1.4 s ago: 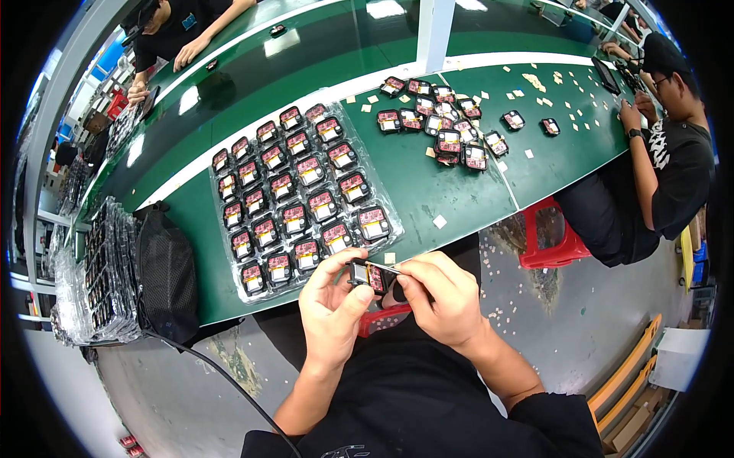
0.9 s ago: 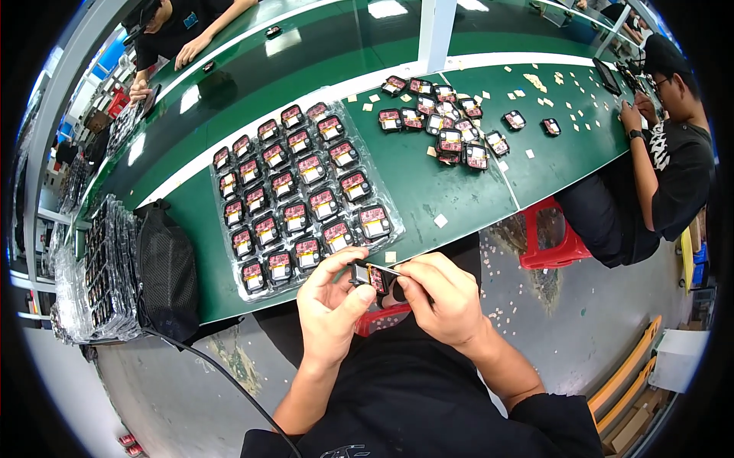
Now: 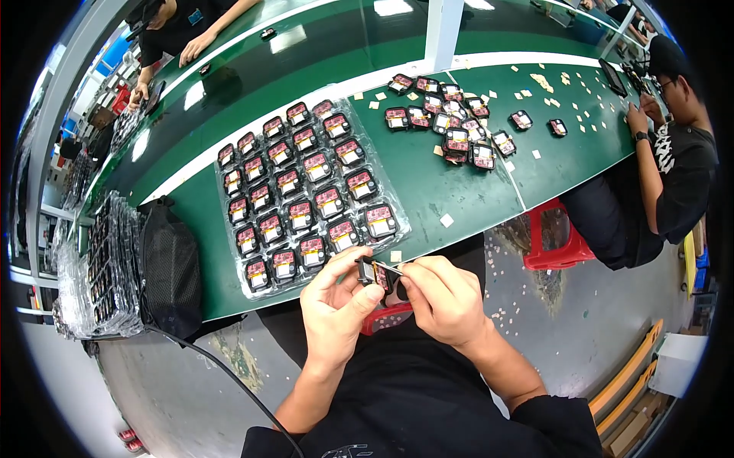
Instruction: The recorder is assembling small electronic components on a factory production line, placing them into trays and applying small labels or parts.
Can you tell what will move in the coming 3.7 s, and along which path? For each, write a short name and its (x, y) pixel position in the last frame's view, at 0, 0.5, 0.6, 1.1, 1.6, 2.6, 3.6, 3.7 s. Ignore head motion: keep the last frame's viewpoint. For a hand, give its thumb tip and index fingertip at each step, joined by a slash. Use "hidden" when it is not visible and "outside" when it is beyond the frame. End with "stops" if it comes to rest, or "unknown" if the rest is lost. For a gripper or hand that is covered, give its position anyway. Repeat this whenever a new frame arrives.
small black component with red label: (374, 275) (363, 271) (360, 267) (315, 114) (316, 110) (320, 103) stops
metal tweezers: (389, 268) (410, 236) (440, 188) hidden hidden hidden hidden hidden
small black component with red label: (456, 139) (456, 139) (456, 139) (452, 154) (443, 169) hidden hidden hidden
left hand: (380, 291)/(364, 250) (370, 287)/(349, 244) (370, 287)/(349, 241) (329, 112)/(311, 104) (352, 109)/(334, 96) (105, 338)/(99, 336) (83, 309)/(75, 307) (82, 309)/(75, 307)
right hand: (407, 278)/(406, 266) (421, 241)/(420, 228) (444, 200)/(447, 183) (438, 181)/(455, 164) (442, 182)/(461, 168) (470, 169)/(481, 163) (464, 162)/(485, 161) (463, 163)/(484, 162)

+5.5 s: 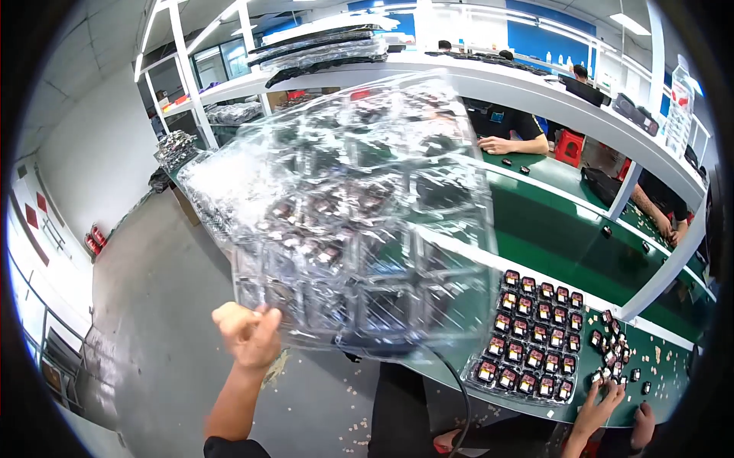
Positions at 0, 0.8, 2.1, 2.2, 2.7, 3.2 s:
clear plastic tray: (367, 218) (608, 288) (610, 313) (610, 314) (614, 332) (578, 332)
clear plastic tray: hidden (210, 234) (246, 173) (244, 175) (281, 175) (281, 175)
left hand: (264, 308)/(278, 310) (208, 254)/(209, 259) (240, 206)/(226, 205) (239, 206)/(225, 205) (228, 209)/(218, 203) (334, 397)/(332, 388)
right hand: (601, 386)/(610, 384) (619, 392)/(631, 364) (616, 403)/(624, 383) (615, 403)/(624, 383) (610, 414)/(621, 399) (588, 406)/(596, 389)

